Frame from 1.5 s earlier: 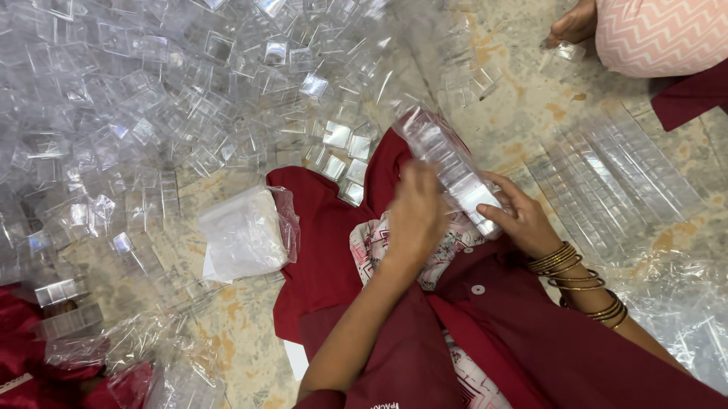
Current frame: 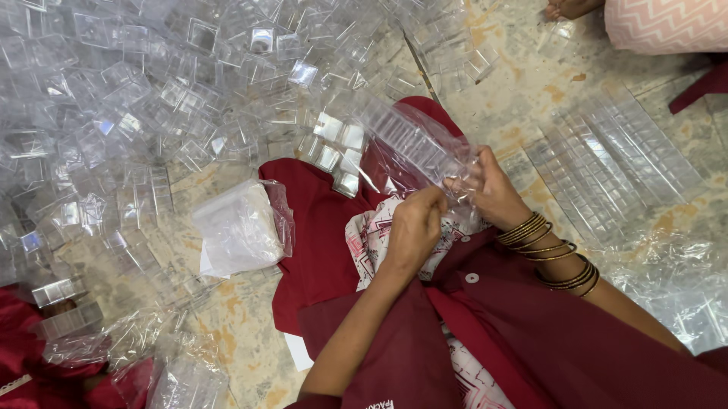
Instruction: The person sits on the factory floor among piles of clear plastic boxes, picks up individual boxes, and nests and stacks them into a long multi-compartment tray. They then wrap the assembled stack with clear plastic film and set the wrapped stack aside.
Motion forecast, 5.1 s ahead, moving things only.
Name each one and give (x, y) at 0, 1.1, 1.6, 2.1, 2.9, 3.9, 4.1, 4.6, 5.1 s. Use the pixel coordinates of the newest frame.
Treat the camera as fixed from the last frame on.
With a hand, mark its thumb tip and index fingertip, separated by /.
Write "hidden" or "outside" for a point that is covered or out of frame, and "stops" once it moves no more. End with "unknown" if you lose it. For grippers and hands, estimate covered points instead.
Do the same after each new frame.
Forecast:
clear plastic bag: (419, 153) (415, 153) (413, 143) (381, 170) (376, 168) (351, 177) (352, 177) (343, 188) (356, 202)
long stack of clear plastic boxes: (419, 148) (404, 146) (407, 133) (383, 164) (370, 164) (356, 167) (357, 167) (348, 171) (343, 182)
long stack of clear plastic boxes: (563, 193) (563, 193) (563, 193) (563, 193) (574, 190) (456, 214) (445, 220) (429, 225) (386, 222)
left hand: (437, 202)/(439, 202) (444, 218)/(450, 208) (402, 178)/(414, 167) (423, 194)/(424, 183) (415, 186)/(414, 173) (389, 215)/(370, 206) (397, 226)/(391, 214) (390, 245)/(381, 250) (401, 248)/(394, 251)
right hand: (449, 183)/(457, 153) (440, 166)/(454, 147) (447, 170)/(463, 152) (440, 177)/(450, 146) (578, 241)/(626, 214) (505, 242)/(498, 194) (491, 245)/(481, 200) (472, 250)/(464, 207) (460, 261)/(428, 230)

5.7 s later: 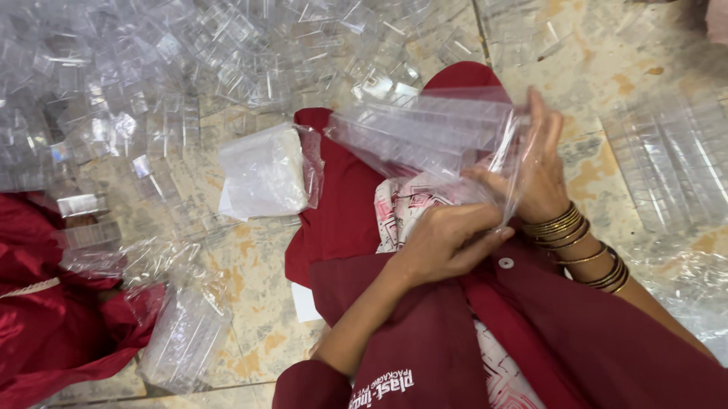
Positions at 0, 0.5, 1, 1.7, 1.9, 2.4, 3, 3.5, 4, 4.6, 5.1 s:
clear plastic bag: (427, 142) (449, 141) (433, 132) (438, 117) (435, 113) (427, 105) (417, 121) (421, 130) (426, 146) (418, 139) (412, 131)
long stack of clear plastic boxes: (404, 142) (429, 150) (425, 142) (418, 120) (420, 119) (416, 110) (402, 121) (409, 128) (406, 133) (415, 133) (404, 121)
long stack of clear plastic boxes: (449, 119) (448, 120) (446, 108) (438, 87) (437, 89) (430, 79) (421, 96) (427, 106) (438, 114) (438, 101) (437, 96)
long stack of clear plastic boxes: (631, 170) (631, 170) (631, 170) (604, 151) (599, 147) (529, 178) (468, 189) (478, 200) (445, 188) (410, 164) (391, 145)
left hand: (500, 234)/(488, 230) (524, 233)/(522, 221) (473, 212)/(464, 206) (455, 185)/(444, 171) (432, 174)/(440, 159) (451, 166)/(446, 165) (477, 199)/(457, 190) (457, 224)/(448, 221) (467, 231)/(447, 232) (448, 220)/(448, 218) (420, 197)/(409, 196)
right hand: (469, 176)/(539, 94) (491, 149)/(523, 94) (477, 175)/(494, 136) (601, 207)/(629, 195) (611, 206)/(623, 171) (570, 219)/(577, 167) (528, 241)/(515, 183) (539, 244)/(522, 189) (503, 241)/(492, 189) (453, 198)/(457, 170) (456, 149)/(471, 148)

